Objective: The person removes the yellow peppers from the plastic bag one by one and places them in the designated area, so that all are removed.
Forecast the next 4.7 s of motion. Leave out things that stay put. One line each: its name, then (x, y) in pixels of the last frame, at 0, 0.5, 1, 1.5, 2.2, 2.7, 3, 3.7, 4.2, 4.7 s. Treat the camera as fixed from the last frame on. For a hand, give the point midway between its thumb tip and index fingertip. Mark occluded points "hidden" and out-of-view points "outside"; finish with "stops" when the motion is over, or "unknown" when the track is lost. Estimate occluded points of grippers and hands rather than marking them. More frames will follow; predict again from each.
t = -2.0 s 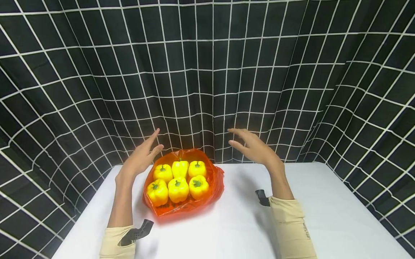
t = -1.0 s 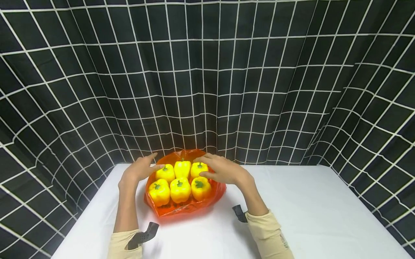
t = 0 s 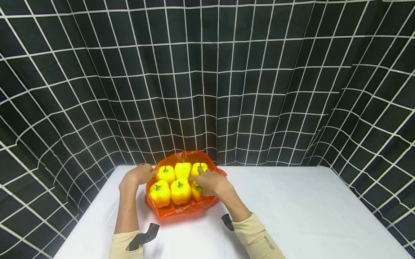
yellow bell pepper: (198, 191) (199, 191) (198, 189) (201, 179) (241, 161) (254, 172) (253, 177) stops
right hand: (200, 186) (203, 186) (202, 189) (203, 178) (243, 159) (256, 171) (256, 175) (256, 176) (254, 172) (219, 166)

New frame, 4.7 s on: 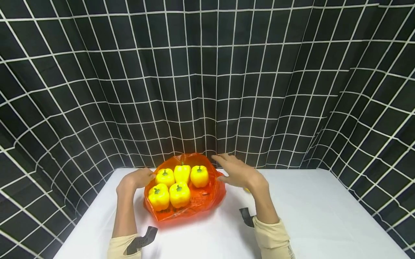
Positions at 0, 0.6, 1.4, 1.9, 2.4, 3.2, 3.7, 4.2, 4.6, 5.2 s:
yellow bell pepper: (199, 176) (198, 177) (196, 175) (205, 174) (245, 162) (272, 178) (270, 178) stops
right hand: (218, 169) (198, 184) (197, 177) (207, 173) (246, 159) (277, 176) (275, 176) (275, 176) (276, 174) (239, 160)

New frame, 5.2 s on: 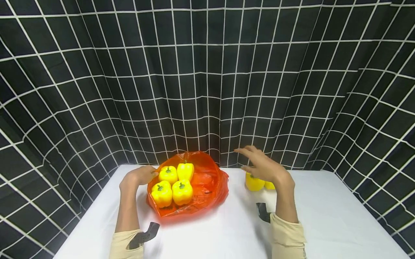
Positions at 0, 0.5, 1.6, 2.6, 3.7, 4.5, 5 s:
yellow bell pepper: (182, 193) (182, 193) (183, 192) (243, 167) (293, 182) (293, 185) (293, 186)
right hand: (242, 160) (188, 168) (183, 191) (246, 168) (301, 178) (296, 179) (295, 177)

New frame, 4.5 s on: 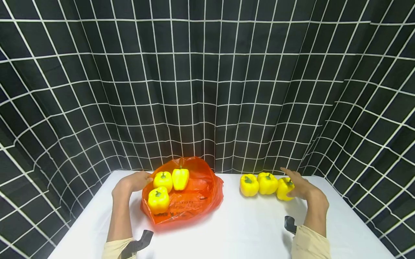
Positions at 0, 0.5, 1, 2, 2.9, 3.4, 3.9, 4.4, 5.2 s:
yellow bell pepper: (180, 179) (180, 179) (180, 179) (180, 179) (178, 184) (179, 187) (185, 180) (232, 184) (256, 203)
right hand: (289, 183) (288, 181) (278, 175) (189, 160) (181, 181) (182, 182) (189, 179) (231, 181) (259, 201)

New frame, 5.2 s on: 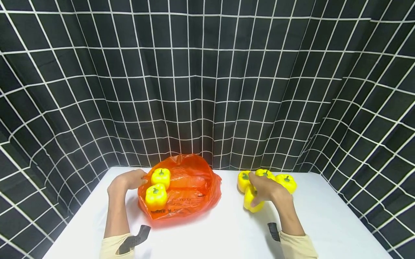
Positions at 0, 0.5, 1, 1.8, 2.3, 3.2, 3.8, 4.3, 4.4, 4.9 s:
yellow bell pepper: (156, 197) (156, 197) (156, 197) (156, 197) (156, 197) (156, 197) (156, 199) (156, 197) (158, 192) (197, 193)
right hand: (256, 198) (255, 197) (255, 197) (254, 195) (246, 189) (166, 184) (155, 198) (155, 194) (157, 194) (198, 193)

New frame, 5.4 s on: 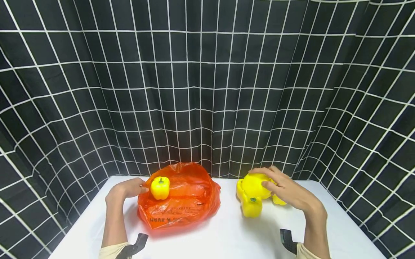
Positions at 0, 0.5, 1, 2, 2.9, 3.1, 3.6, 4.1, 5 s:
yellow bell pepper: (257, 186) (279, 191) (272, 202) stops
yellow bell pepper: (160, 188) (160, 188) (160, 188) (160, 188) (160, 188) (160, 188) (160, 188) (157, 188) (167, 183)
right hand: (258, 178) (280, 189) (274, 202) (273, 199) (240, 187) (215, 180) (166, 183) (162, 185) (172, 177)

